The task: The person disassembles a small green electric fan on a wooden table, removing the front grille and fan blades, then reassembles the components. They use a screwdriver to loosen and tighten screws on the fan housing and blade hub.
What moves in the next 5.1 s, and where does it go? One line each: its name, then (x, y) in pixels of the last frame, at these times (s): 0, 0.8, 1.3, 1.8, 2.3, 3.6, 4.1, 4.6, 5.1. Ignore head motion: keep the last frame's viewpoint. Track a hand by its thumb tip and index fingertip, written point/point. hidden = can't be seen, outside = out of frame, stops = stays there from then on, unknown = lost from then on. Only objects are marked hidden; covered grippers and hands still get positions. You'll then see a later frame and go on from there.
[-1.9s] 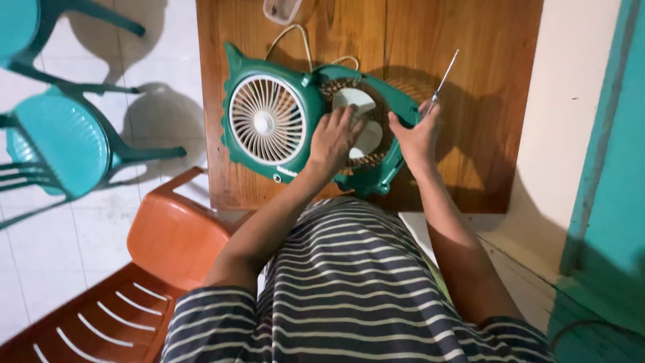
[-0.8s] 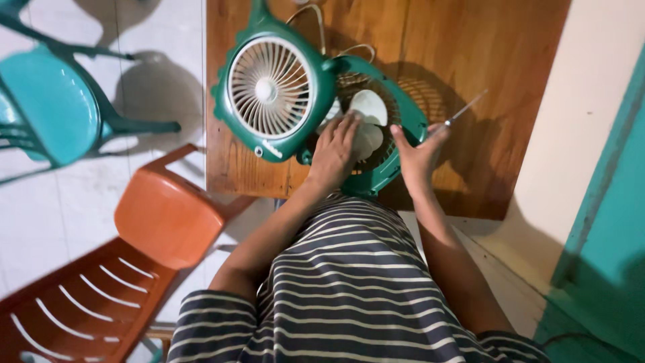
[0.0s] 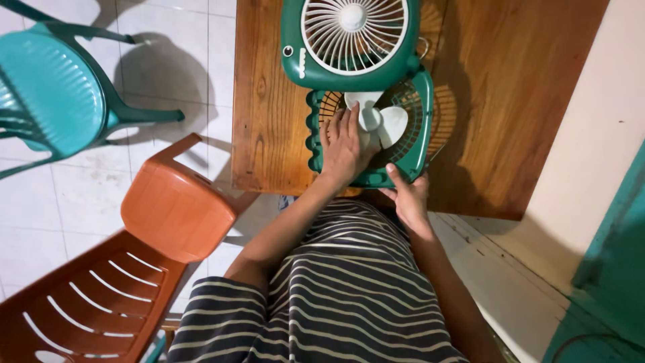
screwdriver: (429, 161) (457, 128) (407, 122) (389, 99) (395, 127) (363, 129) stops
left hand: (372, 150)/(350, 108) (324, 141)/(296, 130) (329, 139)/(313, 116) (333, 134)/(318, 111) (336, 125)/(326, 107) (336, 123)/(324, 101) stops
right hand: (390, 167)/(394, 164) (412, 140)/(435, 129) (405, 127)/(401, 111) (365, 140)/(385, 106) (390, 134)/(394, 129) (367, 133)/(369, 130) (370, 130)/(371, 127) (364, 132)/(367, 131) (369, 133)/(372, 131)

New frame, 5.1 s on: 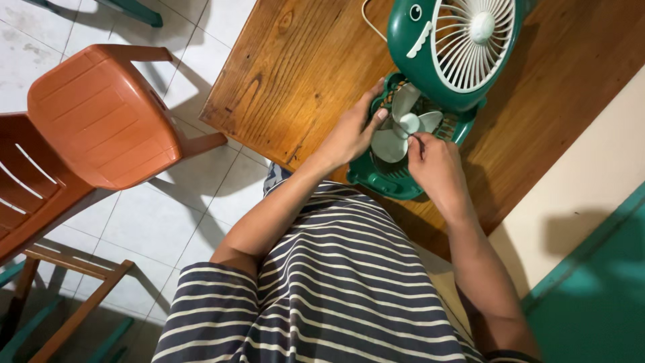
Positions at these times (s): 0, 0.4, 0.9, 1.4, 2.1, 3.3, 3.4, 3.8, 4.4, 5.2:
small green electric fan: (433, 91) (434, 91) (439, 93) (438, 92) (444, 93) (418, 112) (417, 111) (418, 114) (419, 118) (419, 119)
screwdriver: (407, 133) (409, 133) (408, 129) (408, 130) (411, 127) (395, 158) (386, 158) (380, 164) (379, 170) (379, 173)
left hand: (384, 112)/(381, 82) (386, 112)/(382, 80) (390, 115)/(388, 80) (391, 116)/(387, 80) (392, 118)/(390, 80) (376, 134)/(376, 105) (376, 137)/(374, 108) (381, 137)/(379, 108) (381, 144)/(384, 111) (374, 150)/(381, 114)
right hand: (411, 137)/(411, 136) (410, 138)/(411, 136) (407, 132)/(412, 136) (410, 135)/(412, 136) (414, 130)/(412, 133) (392, 165)/(397, 151) (383, 181)/(384, 166) (379, 184)/(375, 176) (374, 192)/(373, 174) (381, 196)/(374, 175)

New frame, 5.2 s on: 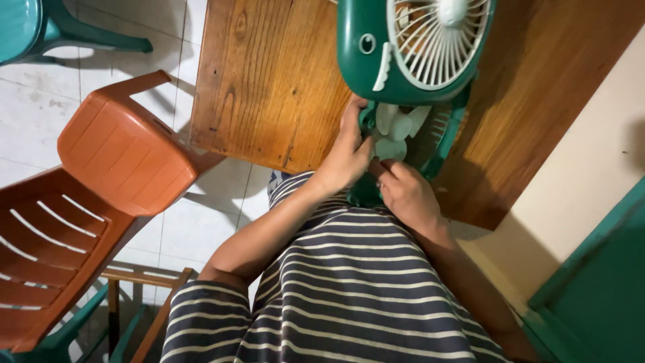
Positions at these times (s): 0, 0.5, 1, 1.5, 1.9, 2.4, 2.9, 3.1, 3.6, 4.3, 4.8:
small green electric fan: (408, 93) (416, 94) (421, 98) (425, 100) (422, 98) (412, 94) (415, 100) (415, 101) (414, 99) (409, 99) (408, 102)
screwdriver: (377, 161) (391, 158) (390, 159) (400, 149) (405, 148) (385, 154) (388, 151) (384, 151) (384, 151) (402, 148) (401, 145)
left hand: (369, 137)/(366, 98) (366, 143)/(374, 97) (377, 151)/(384, 100) (376, 154)/(384, 101) (374, 152)/(379, 100) (374, 152)/(374, 99) (376, 156)/(378, 102) (374, 157)/(380, 102) (375, 154)/(377, 101) stops
right hand: (384, 184)/(371, 165) (389, 164)/(386, 152) (384, 173)/(381, 163) (401, 159)/(400, 144) (404, 157)/(401, 145) (387, 177)/(386, 158) (389, 166)/(388, 143) (384, 165)/(387, 142) (391, 176)/(388, 149) (401, 161)/(401, 145) (399, 151)/(395, 137)

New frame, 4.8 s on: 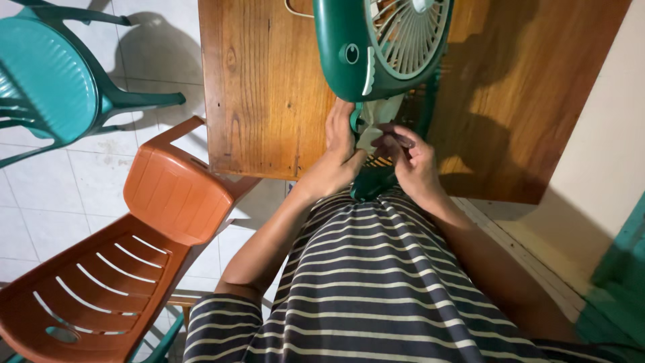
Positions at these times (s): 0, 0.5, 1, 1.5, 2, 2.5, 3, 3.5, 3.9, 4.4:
small green electric fan: (383, 91) (386, 90) (381, 91) (387, 93) (375, 96) (370, 90) (382, 93) (387, 89) (369, 81) (321, 64)
screwdriver: (388, 134) (382, 143) (373, 147) (365, 147) (365, 148) (370, 144) (383, 137) (383, 156) (378, 144) (370, 114)
left hand: (361, 153)/(349, 100) (361, 153)/(347, 102) (360, 154)/(346, 100) (360, 154)/(349, 103) (351, 153)/(336, 106) (344, 148)/(331, 101) (356, 153)/(341, 104) (358, 148)/(344, 101) (350, 121)/(335, 97) (328, 120)/(307, 107)
right hand: (387, 141)/(381, 128) (381, 150)/(374, 133) (386, 158)/(376, 143) (371, 173)/(363, 155) (367, 166)/(364, 160) (374, 157)/(372, 141) (385, 145)/(380, 133) (376, 164)/(375, 151) (381, 161)/(381, 145) (366, 120)/(368, 112)

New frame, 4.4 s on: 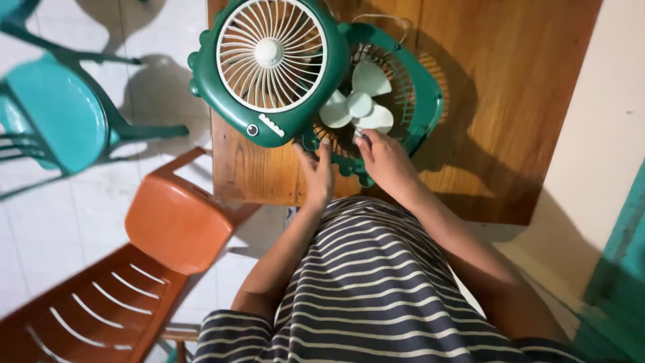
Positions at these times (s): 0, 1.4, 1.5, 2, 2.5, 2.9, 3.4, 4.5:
small green electric fan: (317, 91) (347, 71) (347, 72) (349, 71) (360, 73) (358, 71) (361, 75) (366, 95)
screwdriver: (362, 134) (367, 109) (368, 109) (365, 121) (378, 119) (369, 115) (358, 133) (378, 172)
left hand: (323, 140)/(305, 128) (334, 98)/(327, 79) (338, 100)/(327, 78) (338, 100)/(329, 78) (346, 105)/(336, 73) (345, 105)/(333, 74) (350, 108)/(342, 85) (354, 129)/(338, 105)
right hand: (357, 139)/(360, 132) (370, 109)/(367, 107) (371, 107)/(367, 106) (370, 131)/(366, 126) (378, 124)/(377, 120) (372, 119)/(369, 108) (368, 148)/(354, 139) (384, 188)/(377, 172)

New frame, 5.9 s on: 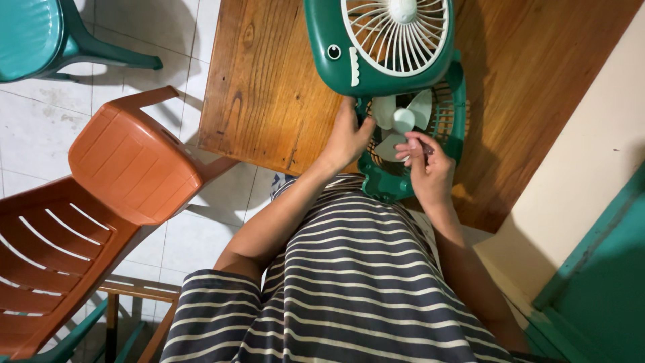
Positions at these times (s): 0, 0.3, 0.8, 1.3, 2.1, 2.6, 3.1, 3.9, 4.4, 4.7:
small green electric fan: (395, 87) (396, 87) (396, 89) (401, 91) (401, 95) (400, 99) (402, 98) (412, 94) (407, 100) (398, 97)
screwdriver: (409, 141) (404, 144) (404, 143) (399, 140) (380, 152) (380, 149) (406, 146) (387, 153) (388, 157) (380, 162)
left hand: (371, 117)/(360, 88) (371, 118)/(363, 87) (371, 120)/(363, 88) (374, 123)/(368, 89) (375, 126)/(367, 91) (372, 130)/(366, 95) (375, 129)/(372, 91) (382, 130)/(373, 108) (378, 131)/(376, 98) (374, 129)/(367, 90)
right hand: (411, 142)/(408, 135) (408, 150)/(405, 141) (406, 148)/(404, 139) (394, 143)/(395, 135) (380, 162)/(383, 147) (377, 163)/(376, 158) (409, 147)/(402, 142) (386, 169)/(386, 155) (383, 166)/(387, 149) (381, 172)/(385, 162)

